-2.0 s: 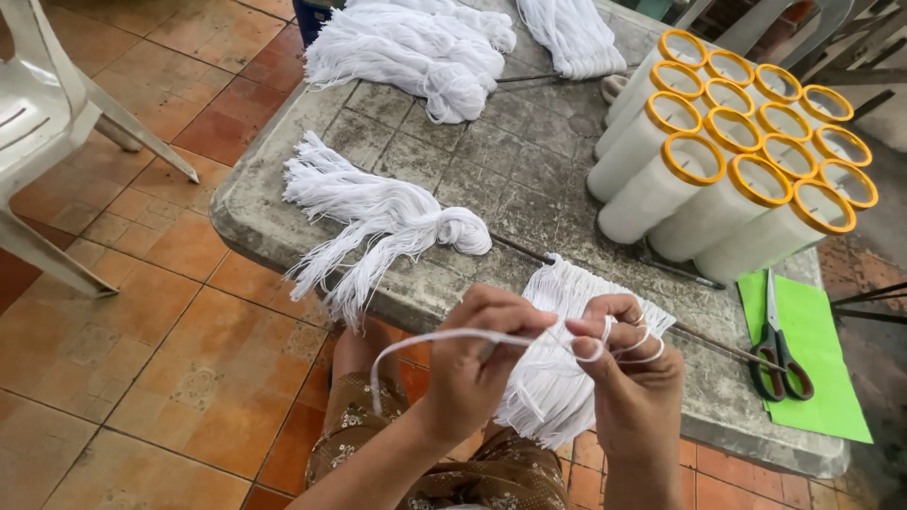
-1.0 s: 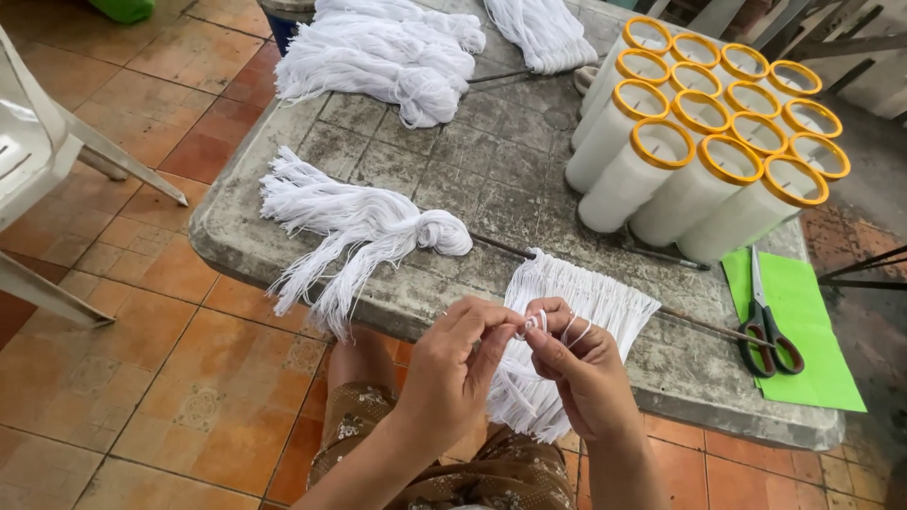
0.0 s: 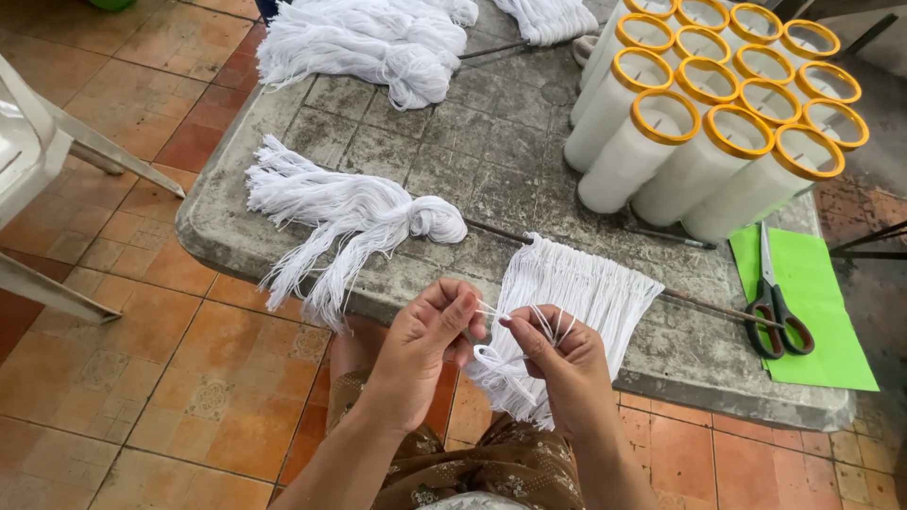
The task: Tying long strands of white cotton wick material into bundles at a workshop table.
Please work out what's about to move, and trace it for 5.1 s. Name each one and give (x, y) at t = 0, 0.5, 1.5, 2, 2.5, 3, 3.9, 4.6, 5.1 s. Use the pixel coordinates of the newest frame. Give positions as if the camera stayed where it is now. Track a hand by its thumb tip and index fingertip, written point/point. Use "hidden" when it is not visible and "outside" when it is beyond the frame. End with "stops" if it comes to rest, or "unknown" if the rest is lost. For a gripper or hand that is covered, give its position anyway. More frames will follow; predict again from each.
small bunch of white wick strands: (516, 320) (530, 302) (497, 269) (481, 223) (479, 205) (516, 218) (538, 278) (664, 282) (463, 263)
left hand: (471, 301)/(478, 311) (499, 320)/(494, 326) (399, 227)/(402, 225) (404, 219)/(400, 222) (408, 233)/(411, 225) (401, 238)/(410, 223) (391, 231)/(400, 211) (428, 267)/(446, 265) (411, 269)/(410, 266)
right hand: (513, 328)/(509, 328) (509, 323)/(514, 333) (504, 230)/(498, 258) (450, 230)/(457, 237) (434, 223)/(455, 212) (470, 240)/(478, 234) (497, 290)/(500, 287) (635, 255)/(647, 249) (437, 286)/(439, 255)

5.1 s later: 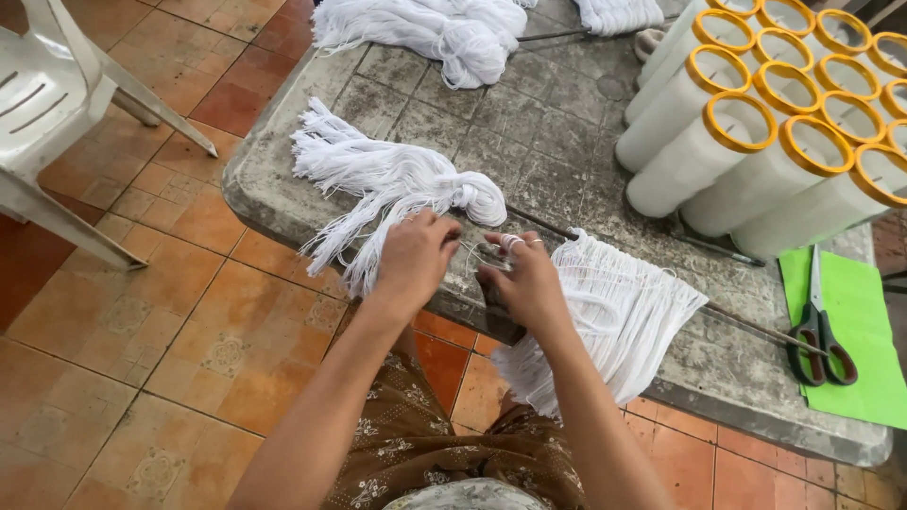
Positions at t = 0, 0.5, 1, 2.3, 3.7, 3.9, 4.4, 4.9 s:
small bunch of white wick strands: (510, 248) (501, 248) (531, 267) (611, 299) (609, 310) (597, 321) (573, 316) (560, 322)
left hand: (456, 248)/(455, 245) (469, 278)/(457, 273) (468, 249)/(483, 260) (529, 291)/(539, 265) (606, 431)/(594, 429) (566, 328)/(556, 328) (552, 321)/(547, 320) (528, 303)/(533, 313)
right hand: (482, 268)/(488, 237) (476, 258)/(481, 249) (499, 278)/(506, 293) (655, 278)/(640, 269) (574, 314)/(578, 315) (571, 328)/(573, 321) (562, 326)/(558, 325) (553, 336)/(548, 334)

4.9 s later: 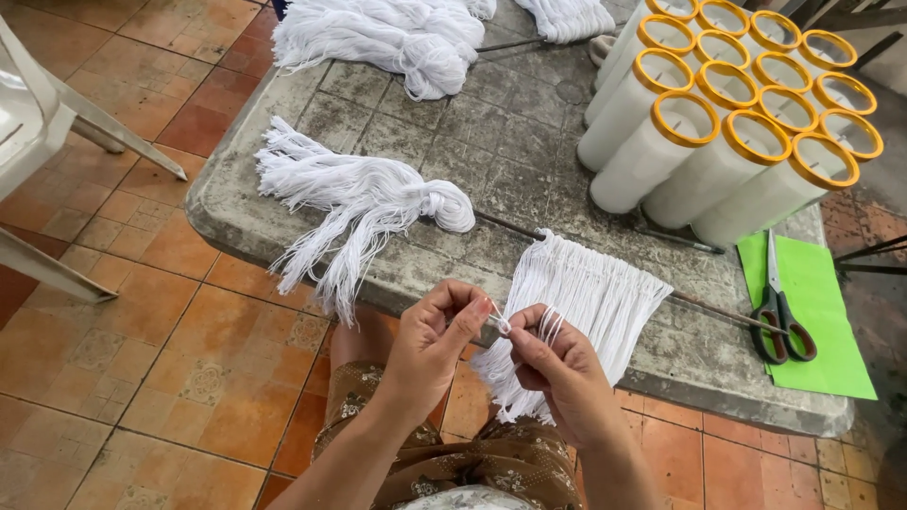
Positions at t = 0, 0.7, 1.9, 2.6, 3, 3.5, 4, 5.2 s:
small bunch of white wick strands: (519, 323) (545, 322) (523, 281) (476, 207) (555, 298) (620, 245) (628, 267) (414, 261)
left hand: (485, 306)/(491, 316) (504, 321)/(495, 337) (453, 290)/(447, 299) (405, 203)/(413, 200) (405, 213)/(417, 186) (503, 266)/(530, 246) (410, 245)/(410, 243) (386, 272)/(382, 273)
right hand: (515, 337)/(510, 336) (525, 332)/(509, 326) (522, 251)/(510, 277) (434, 208)/(442, 210) (512, 314)/(545, 316) (550, 259)/(564, 238) (597, 253)/(602, 256) (394, 282)/(396, 270)

